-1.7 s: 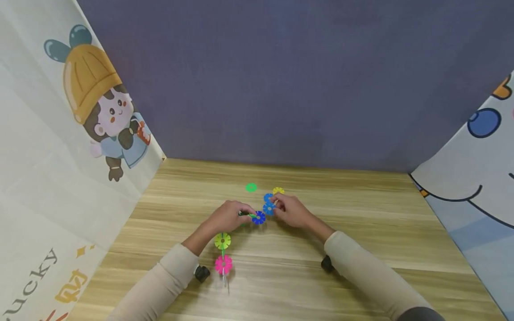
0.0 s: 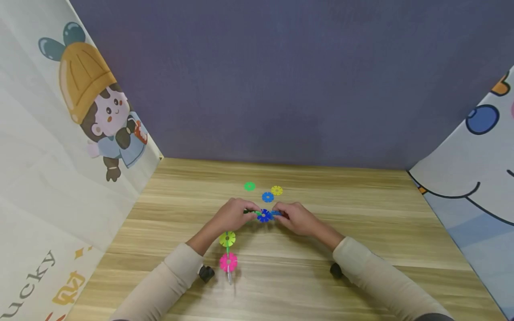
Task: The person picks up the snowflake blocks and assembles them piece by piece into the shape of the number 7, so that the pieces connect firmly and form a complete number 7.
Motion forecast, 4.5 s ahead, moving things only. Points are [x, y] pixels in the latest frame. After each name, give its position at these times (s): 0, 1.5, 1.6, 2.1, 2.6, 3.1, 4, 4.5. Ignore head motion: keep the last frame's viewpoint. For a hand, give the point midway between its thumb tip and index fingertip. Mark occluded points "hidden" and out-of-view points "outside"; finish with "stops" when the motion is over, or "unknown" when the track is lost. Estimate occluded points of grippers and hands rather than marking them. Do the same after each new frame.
blue snowflake block: [267, 197] [267, 197] [267, 197] [267, 197] [270, 198] [270, 198] [273, 198] [276, 205]
right hand: [276, 218] [282, 209] [282, 205] [279, 194] [273, 200] [273, 200] [277, 202] [277, 204]

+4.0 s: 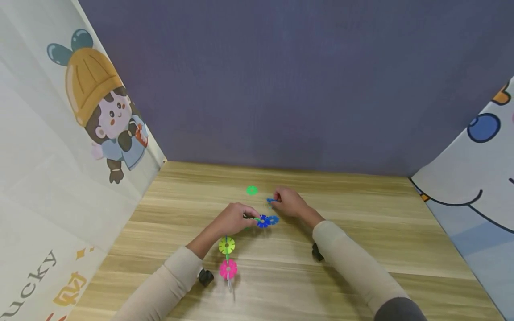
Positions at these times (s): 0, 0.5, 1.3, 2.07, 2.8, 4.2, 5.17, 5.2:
blue snowflake block: [274, 220] [273, 220] [271, 211] [272, 210] [273, 209] [268, 214] [264, 218] [264, 218]
blue snowflake block: [271, 201] [274, 208] [279, 207] [283, 210] [281, 209] [277, 213] [272, 219] [272, 219]
right hand: [275, 204] [275, 206] [283, 207] [287, 209] [285, 208] [281, 212] [275, 217] [275, 217]

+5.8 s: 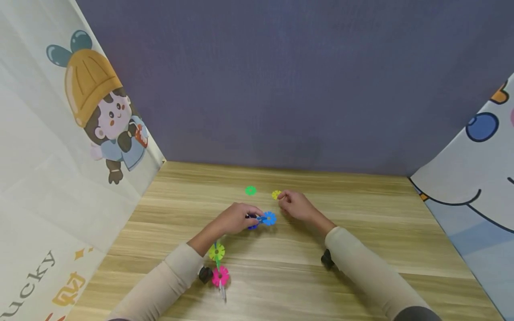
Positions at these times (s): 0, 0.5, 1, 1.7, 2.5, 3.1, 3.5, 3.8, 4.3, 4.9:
multicolored snowflake block chain: [252, 226] [253, 226] [253, 223] [253, 222] [254, 223] [252, 223] [253, 223] [254, 223] [249, 221] [244, 218]
blue snowflake block: [270, 218] [269, 219] [270, 214] [270, 215] [269, 214] [268, 213] [268, 213] [270, 213] [264, 214] [260, 209]
yellow snowflake block: [276, 194] [276, 195] [276, 191] [278, 192] [278, 201] [278, 208] [280, 209] [279, 210] [274, 210] [267, 204]
left hand: [264, 221] [265, 221] [266, 218] [266, 218] [266, 218] [265, 217] [265, 217] [266, 217] [262, 216] [257, 212]
right hand: [281, 202] [283, 197] [281, 191] [283, 196] [282, 200] [283, 209] [284, 210] [283, 211] [276, 211] [269, 207]

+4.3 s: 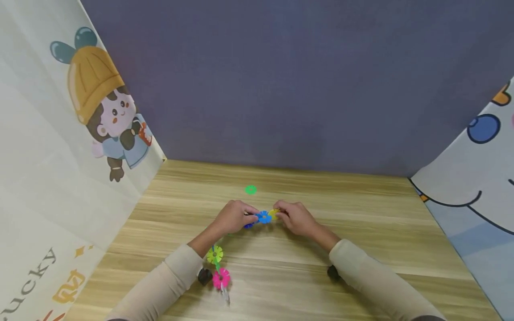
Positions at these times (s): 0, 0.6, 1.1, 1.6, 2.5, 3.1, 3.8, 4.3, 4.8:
multicolored snowflake block chain: [248, 225] [243, 221] [240, 220] [237, 226] [237, 224] [243, 221] [241, 226] stops
blue snowflake block: [264, 218] [260, 213] [256, 214] [254, 219] [254, 215] [259, 212] [258, 219] stops
yellow snowflake block: [274, 214] [267, 208] [266, 209] [264, 215] [263, 211] [269, 208] [267, 215] stops
green snowflake block: [251, 190] [251, 190] [251, 190] [251, 190] [254, 188] [264, 188] [271, 207] [279, 212] [279, 214]
right hand: [276, 215] [269, 211] [269, 206] [263, 196] [256, 189] [268, 192] [274, 206] [282, 211] [282, 214]

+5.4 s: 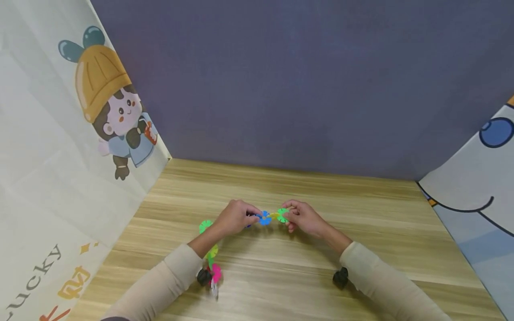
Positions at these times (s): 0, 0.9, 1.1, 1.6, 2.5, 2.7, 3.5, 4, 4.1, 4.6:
multicolored snowflake block chain: [248, 223] [255, 214] [259, 210] [266, 204] [274, 198] [275, 198] [280, 207] [290, 218] [291, 220] [293, 230]
blue snowflake block: hidden [263, 212] [268, 210] [275, 205] [283, 199] [284, 201] [286, 214] [294, 227] [294, 230] [295, 240]
blue snowflake block: [265, 218] [272, 212] [276, 210] [283, 207] [291, 201] [291, 203] [292, 220] [297, 237] [297, 239] [295, 249]
yellow snowflake block: [274, 215] [282, 209] [286, 207] [293, 205] [301, 201] [301, 204] [300, 227] [302, 247] [302, 250] [298, 259]
green snowflake block: [283, 215] [291, 209] [295, 209] [301, 208] [309, 205] [309, 208] [306, 235] [306, 258] [304, 261] [297, 272]
left hand: [263, 220] [260, 210] [255, 208] [237, 204] [236, 210] [235, 206] [243, 194] [260, 193] [263, 194] [271, 198]
right hand: [285, 214] [293, 207] [298, 206] [306, 206] [313, 204] [314, 207] [305, 230] [302, 243] [302, 246] [300, 258]

